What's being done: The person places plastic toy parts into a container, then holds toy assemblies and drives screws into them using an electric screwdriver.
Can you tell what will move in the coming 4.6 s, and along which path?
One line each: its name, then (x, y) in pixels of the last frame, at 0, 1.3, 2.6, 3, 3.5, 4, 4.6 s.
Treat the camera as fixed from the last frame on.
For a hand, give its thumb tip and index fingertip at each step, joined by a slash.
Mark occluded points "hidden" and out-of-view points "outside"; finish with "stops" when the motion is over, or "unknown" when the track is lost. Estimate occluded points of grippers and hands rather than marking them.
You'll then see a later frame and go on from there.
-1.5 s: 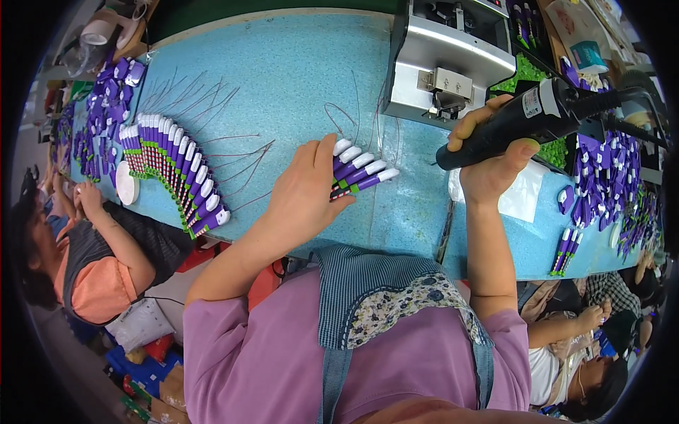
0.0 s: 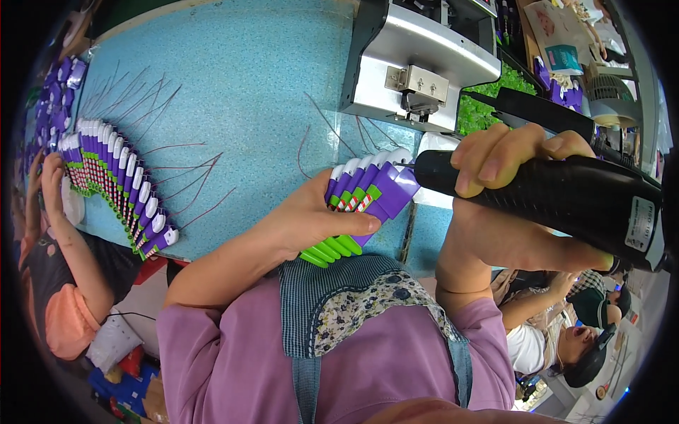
black electric screwdriver: (552, 199) (524, 161) (536, 132) (501, 160) (541, 117) (487, 164) (547, 211)
bunch of five purple toy assemblies: (364, 204) (367, 196) (379, 198) (373, 198) (385, 196) (373, 204) (374, 186)
left hand: (385, 224)/(380, 184) (393, 215)/(390, 174) (398, 220)/(391, 180) (400, 222)/(393, 184) (404, 223)/(403, 182) (400, 229)/(390, 183) (387, 212)/(368, 162)
right hand: (599, 290)/(567, 131) (600, 238)/(528, 85) (616, 224)/(565, 69) (581, 232)/(491, 89) (623, 216)/(568, 59) (570, 243)/(467, 96) (593, 301)/(580, 159)

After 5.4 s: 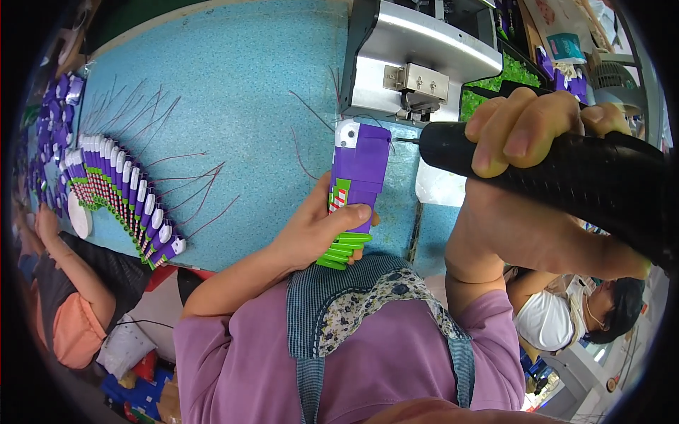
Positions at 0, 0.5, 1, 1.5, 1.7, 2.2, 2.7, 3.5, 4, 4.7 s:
black electric screwdriver: (557, 175) (540, 147) (548, 158) (528, 120) (542, 89) (533, 137) (538, 89) (516, 131) (526, 141) (508, 145)
bunch of five purple toy assemblies: (355, 191) (358, 189) (357, 186) (356, 185) (357, 184) (355, 182) (355, 181) (350, 178) (343, 174) (334, 174)
left hand: (367, 209)/(359, 181) (368, 209)/(360, 180) (369, 206)/(363, 182) (369, 205)/(365, 185) (371, 204)/(368, 183) (370, 202)/(365, 180) (370, 201)/(370, 182) (364, 196)/(368, 177) (357, 192)/(364, 173) (347, 188)/(356, 170)
right hand: (628, 314)/(608, 88) (623, 272)/(560, 53) (623, 256)/(563, 78) (602, 243)/(516, 60) (644, 220)/(567, 39) (607, 224)/(511, 69) (644, 199)/(579, 28) (610, 215)/(488, 61) (628, 257)/(526, 66) (612, 218)/(508, 65)

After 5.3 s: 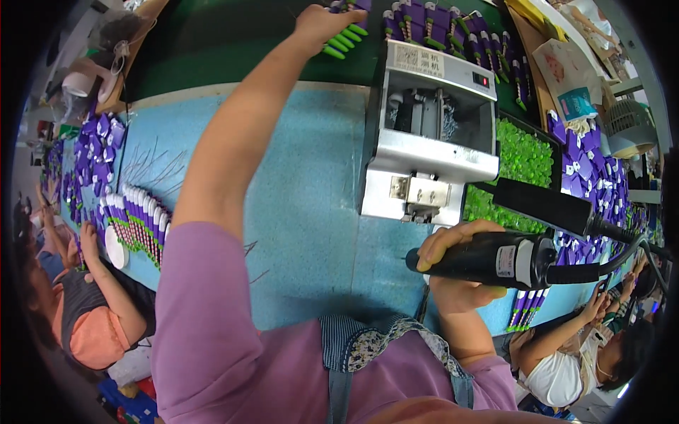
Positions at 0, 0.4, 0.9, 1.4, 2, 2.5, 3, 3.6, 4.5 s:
black electric screwdriver: (488, 260) (495, 254) (484, 255) (480, 256) (479, 262) (481, 267) (481, 265) (479, 269) (447, 290)
bunch of five purple toy assemblies: (348, 23) (368, 7) (385, 7) (330, 47) (330, 47) hidden hidden hidden hidden
bunch of three purple toy assemblies: (189, 287) (189, 287) (189, 287) (189, 287) (259, 271) (294, 275) (294, 282) (300, 286) (330, 330)
left hand: (367, 18)/(342, 30) (380, 5)/outside (395, 14)/outside (208, 309)/(187, 273) (282, 274)/(244, 256) (292, 258)/(260, 216) (304, 282)/(292, 257) (311, 299)/(286, 259) (329, 355)/(364, 296)
right hand: (509, 305)/(465, 224) (511, 297)/(469, 218) (512, 285)/(477, 206) (511, 294)/(490, 214) (503, 300)/(483, 216) (495, 309)/(473, 219) (495, 306)/(470, 215) (492, 314)/(466, 215) (361, 318)/(397, 257)

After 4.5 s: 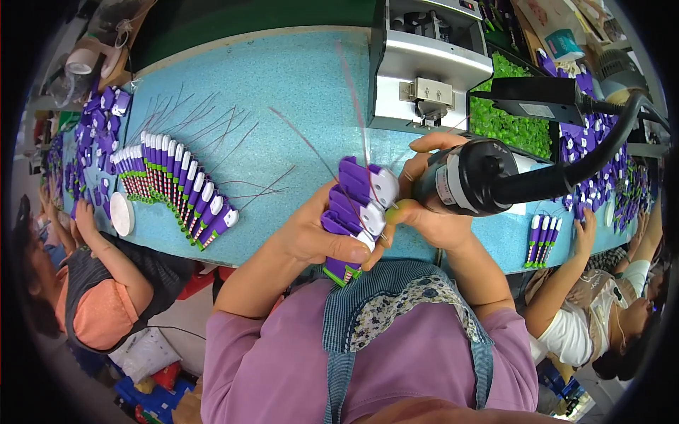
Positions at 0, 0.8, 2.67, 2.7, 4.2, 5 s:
black electric screwdriver: (464, 178) (526, 159) (516, 102) (515, 107) (493, 150) (494, 159)
bunch of three purple toy assemblies: (355, 214) (377, 192) (382, 188) (383, 188) (397, 205) (399, 200)
left hand: (355, 258)/(384, 194) (409, 204)/(399, 164) (413, 186)/(397, 165) (411, 187)/(395, 164) (425, 220)/(414, 178) (427, 205)/(414, 172)
right hand: (384, 218)/(410, 153) (592, 256)/(515, 92) (617, 170)/(513, 37) (614, 177)/(509, 42) (578, 232)/(477, 89) (584, 254)/(488, 89)

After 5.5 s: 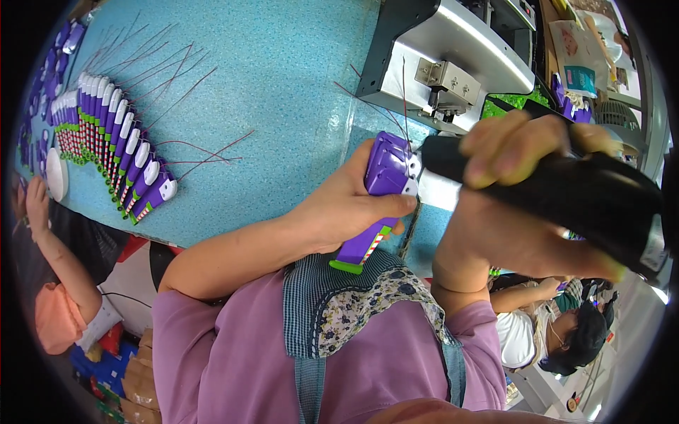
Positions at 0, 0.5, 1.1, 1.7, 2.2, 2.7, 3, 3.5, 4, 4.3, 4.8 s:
black electric screwdriver: (552, 193) (544, 226) (558, 236) (542, 218) (532, 209) (521, 214) (521, 215) (519, 214) (514, 213) (512, 198) (483, 147)
bunch of three purple toy assemblies: (384, 194) (380, 184) (367, 178) (339, 41) (350, 17) stops
bunch of three purple toy assemblies: (145, 187) (145, 187) (145, 187) (145, 187) (145, 187) (207, 177) (262, 186) (269, 193) (285, 203) (331, 224) (391, 258)
left hand: (417, 203)/(401, 161) (416, 182)/(396, 154) (399, 174)/(388, 153) (366, 11)/(350, 30) (235, 171)/(217, 112) (242, 175)/(192, 140) (254, 137)/(216, 102) (271, 186)/(247, 156) (284, 215)/(260, 174) (315, 231)/(323, 159) (328, 275)/(383, 190)
right hand: (601, 302)/(602, 125) (590, 334)/(601, 174) (609, 334)/(634, 203) (575, 270)/(565, 169) (576, 252)/(552, 158) (569, 265)/(539, 156) (567, 265)/(538, 159) (561, 264)/(532, 162) (559, 262)/(531, 162) (547, 242)/(496, 135) (399, 183)/(437, 108)

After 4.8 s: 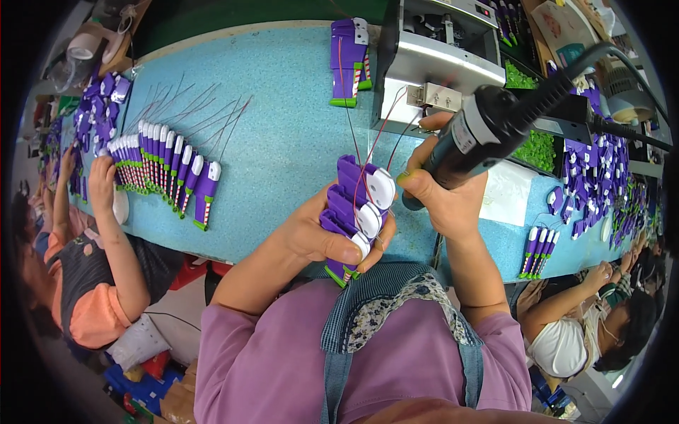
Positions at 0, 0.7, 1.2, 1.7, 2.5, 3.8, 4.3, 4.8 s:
black electric screwdriver: (467, 143) (566, 155) (542, 188) (519, 182) (517, 190) (517, 185) (525, 165) (509, 162)
bunch of three purple toy assemblies: (358, 212) (324, 184) (386, 204) (392, 205) (392, 197) (390, 194) (401, 208) (406, 211)
left hand: (349, 265)/(391, 196) (340, 174)/(331, 147) (413, 205)/(403, 165) (419, 204)/(407, 167) (417, 208)/(400, 158) (413, 197)/(393, 160) (425, 217)/(411, 171) (429, 225)/(419, 177)
right hand: (396, 185)/(427, 123) (617, 239)/(560, 82) (596, 287)/(539, 116) (580, 272)/(511, 119) (571, 297)/(521, 133) (598, 272)/(516, 122) (615, 256)/(537, 88) (591, 249)/(501, 103)

